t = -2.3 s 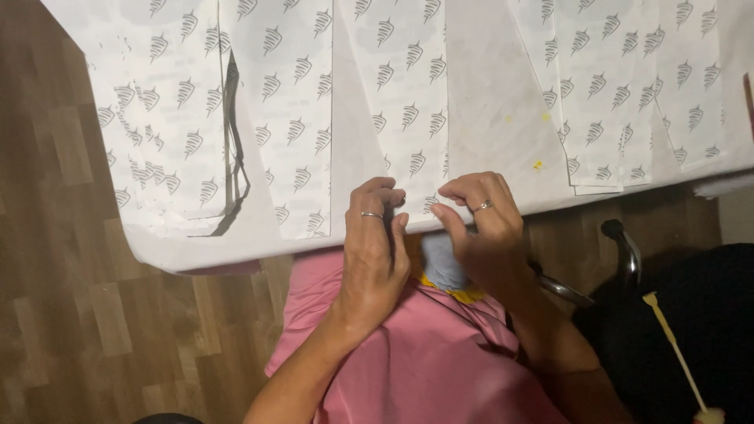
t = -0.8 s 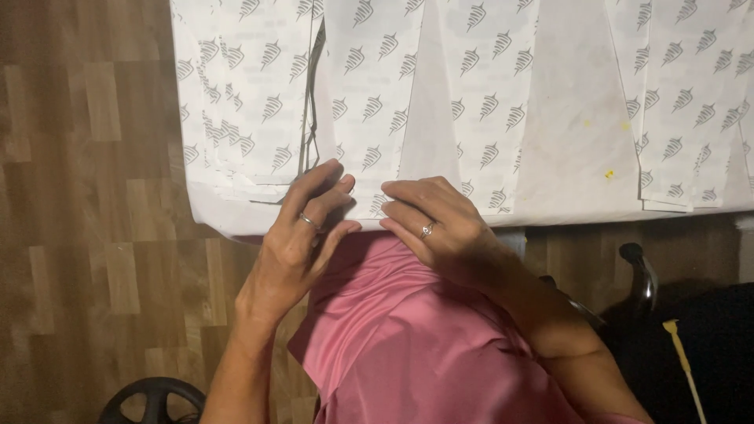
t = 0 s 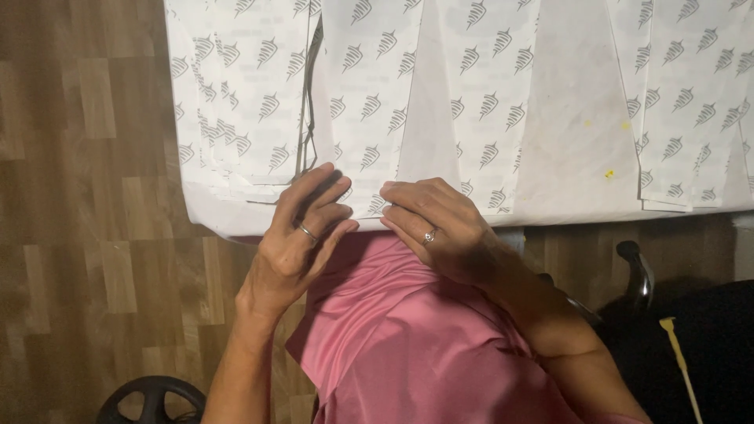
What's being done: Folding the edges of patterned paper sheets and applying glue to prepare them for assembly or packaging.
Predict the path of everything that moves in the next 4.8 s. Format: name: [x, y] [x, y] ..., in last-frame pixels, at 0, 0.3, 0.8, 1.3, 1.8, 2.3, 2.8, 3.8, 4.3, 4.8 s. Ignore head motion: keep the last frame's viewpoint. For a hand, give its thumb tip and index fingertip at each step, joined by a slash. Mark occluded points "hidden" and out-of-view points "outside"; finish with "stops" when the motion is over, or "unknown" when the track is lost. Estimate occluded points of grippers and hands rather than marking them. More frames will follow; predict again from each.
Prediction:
tapered patterned paper sheet: [371, 86] [370, 85] [378, 87] [386, 91] [392, 96] [391, 97] [392, 99] [391, 94] [383, 92] [383, 80]
left hand: [349, 222]/[348, 210] [354, 222]/[347, 210] [371, 216]/[367, 211] [380, 225]/[380, 214] [382, 228]/[380, 217] [383, 213]/[376, 221] [380, 211]/[368, 212] [376, 207]/[353, 193] [385, 205]/[356, 193] [436, 278]/[449, 255]
right hand: [385, 213]/[386, 209] [384, 211]/[387, 211] [402, 215]/[405, 211] [419, 229]/[425, 210] [426, 225]/[420, 223] [417, 211]/[424, 219] [411, 205]/[413, 206] [405, 202]/[413, 197] [421, 200]/[419, 197] [490, 260]/[493, 250]

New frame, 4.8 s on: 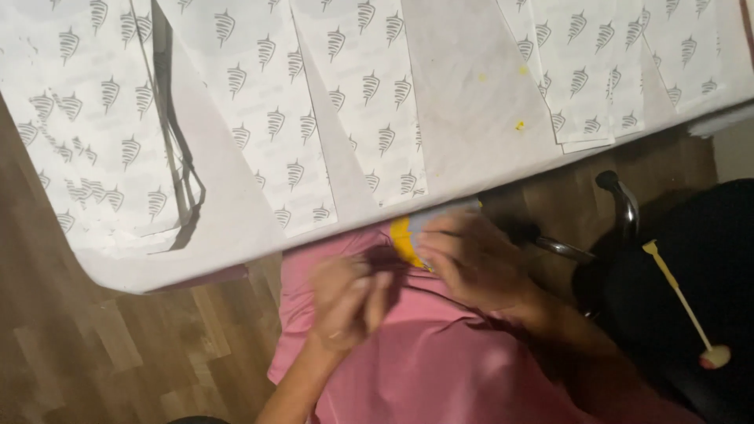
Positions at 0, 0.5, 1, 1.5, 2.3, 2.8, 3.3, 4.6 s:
tapered patterned paper sheet: [262, 104] [262, 104] [262, 104] [262, 104] [250, 65] [330, 72] [351, 63] hidden
tapered patterned paper sheet: [369, 80] [369, 80] [369, 80] [369, 80] [369, 80] [388, 94] [406, 77] hidden
small stack of patterned paper sheets: [607, 53] [607, 53] [607, 53] [607, 53] outside [520, 26] [438, 62] [439, 87]
left hand: [372, 279]/[382, 251] [430, 231]/[434, 216] [434, 220]/[421, 221] [433, 228]/[430, 226] [357, 192]/[356, 194] [370, 111]/[292, 71] [399, 88]/[328, 48] [373, 76]/outside
right hand: [421, 248]/[418, 237] [442, 231]/[444, 220] [446, 229]/[453, 226] [453, 228]/[455, 230] outside [506, 39]/outside [444, 67]/outside [667, 77]/[643, 14]

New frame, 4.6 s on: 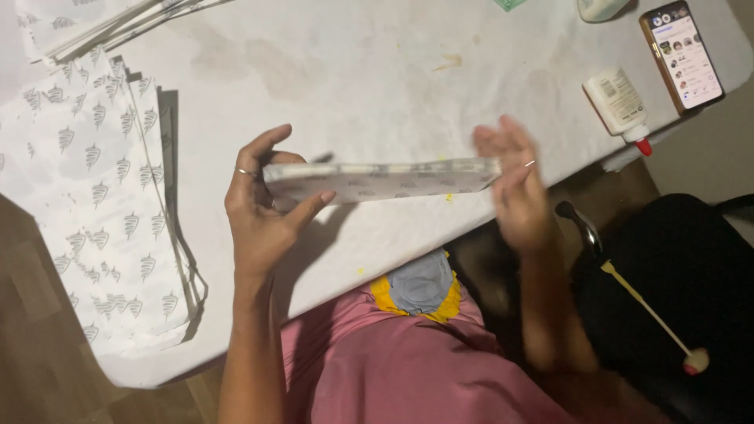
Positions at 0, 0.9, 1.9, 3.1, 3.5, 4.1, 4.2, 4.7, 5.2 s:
small stack of patterned paper sheets: [383, 180] [375, 247] [375, 305] [480, 246] [397, 220] outside outside hidden hidden
left hand: [331, 187]/[283, 132] [330, 234]/[294, 187] [551, 361]/[524, 349] [411, 291]/[399, 291] [266, 269]/[278, 246] [85, 316]/[105, 324] [101, 298]/[120, 326] [210, 243]/[117, 235] [193, 284]/[161, 250]
right hand: [524, 164]/[507, 120] [491, 231]/[508, 217] [549, 364]/[541, 305] [589, 209]/[582, 213] [481, 174]/[487, 165] unknown

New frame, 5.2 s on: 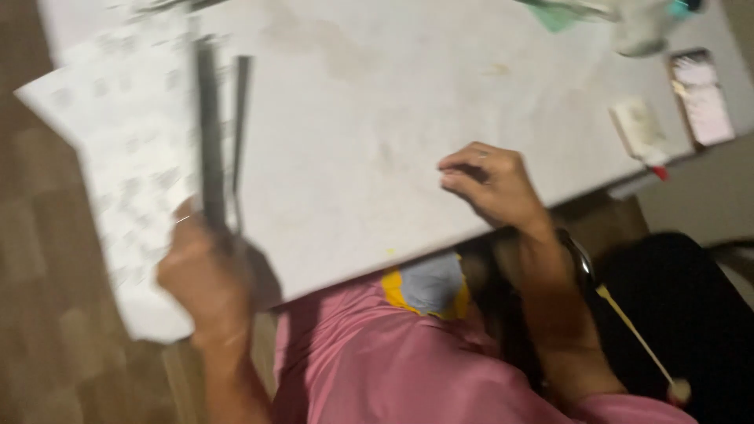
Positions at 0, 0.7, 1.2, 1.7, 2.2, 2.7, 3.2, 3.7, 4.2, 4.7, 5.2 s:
tapered patterned paper sheet: hidden [423, 116] [435, 116] [436, 108] [434, 109] [438, 115] [434, 115] [436, 114] [430, 118] [552, 87] [576, 76]
tapered patterned paper sheet: hidden [408, 129] [387, 112] stops
left hand: [219, 241]/[194, 202] [453, 236]/[431, 202] [451, 230]/[441, 208] [447, 224]/[441, 209] [445, 222]/[438, 218] [454, 228]/[448, 224] [454, 220]/[449, 227] [453, 224]/[448, 221] [451, 220]/[449, 219] [401, 210]/[353, 181] [380, 206]/[349, 179]
right hand: [438, 175]/[437, 165] [430, 190]/[437, 156] [472, 174]/[474, 163] [456, 215]/[456, 211] [456, 220]/[457, 215] [470, 224]/[466, 227] [464, 219]/[466, 220] [480, 207]/[477, 207] [453, 210]/[469, 204] [575, 169]/[584, 171] [601, 156]/[614, 158]

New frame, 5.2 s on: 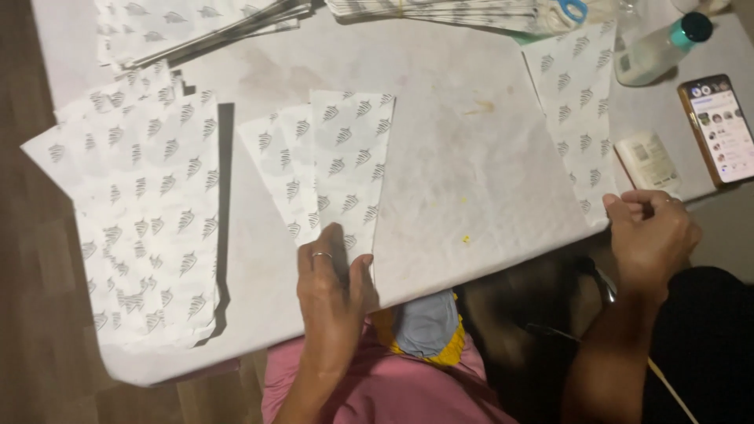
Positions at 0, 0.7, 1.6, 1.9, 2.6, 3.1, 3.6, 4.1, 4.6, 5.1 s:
tapered patterned paper sheet: [580, 118] [591, 135] stops
tapered patterned paper sheet: [350, 183] [442, 167] [446, 158] [445, 155] [447, 155] [444, 159] [465, 143] [535, 129] [544, 138] [544, 138]
tapered patterned paper sheet: [302, 183] [302, 183] [302, 183] [302, 183] [302, 183] [302, 183] [302, 183] [331, 188] stops
left hand: [361, 255]/[331, 227] [468, 288]/[459, 260] [473, 268]/[471, 265] [470, 263]/[466, 266] [461, 259]/[466, 257] [462, 263]/[458, 238] [458, 270]/[453, 243] [371, 248]/[299, 218] [365, 249]/[300, 220] [367, 251]/[353, 224]
right hand: [611, 201]/[625, 204] [478, 233]/[488, 226] [488, 265]/[487, 261] [480, 260]/[485, 258] [490, 252]/[494, 249] [492, 245]/[500, 232] [518, 223]/[524, 222] [570, 201]/[585, 203] [392, 253]/[400, 236] [389, 227]/[394, 218]

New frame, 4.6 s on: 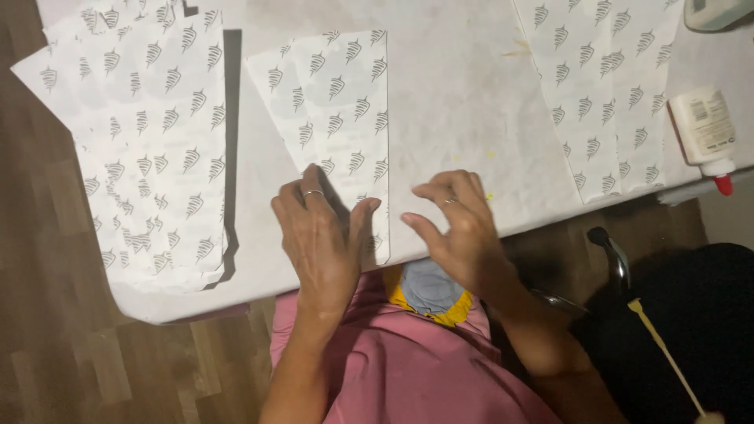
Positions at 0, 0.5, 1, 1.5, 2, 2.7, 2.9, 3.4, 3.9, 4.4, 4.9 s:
tapered patterned paper sheet: [344, 141] [342, 137] [339, 135] [488, 112] [506, 101] [534, 96] stops
tapered patterned paper sheet: [286, 118] [287, 118] [284, 120] [320, 140] [320, 140] [320, 140] [320, 140] [320, 140] [320, 140] [321, 133] [329, 135]
left hand: [379, 202]/[310, 167] [381, 204]/[368, 174] [376, 206]/[363, 183] [497, 234]/[493, 211] [538, 220]/[535, 213] [545, 214]/[542, 211] [549, 214]/[542, 213] [552, 207]/[543, 210] [531, 209]/[542, 209] [383, 245]/[380, 232] [374, 265]/[349, 233]
right hand: [407, 208]/[417, 191] [405, 181]/[412, 171] [396, 201]/[410, 176] [528, 170]/[542, 168] [569, 191]/[573, 186] [562, 211]/[561, 213] [565, 210]/[564, 212] [565, 205]/[563, 207] [568, 198]/[566, 202] [520, 210]/[518, 203] [363, 217]/[374, 194]

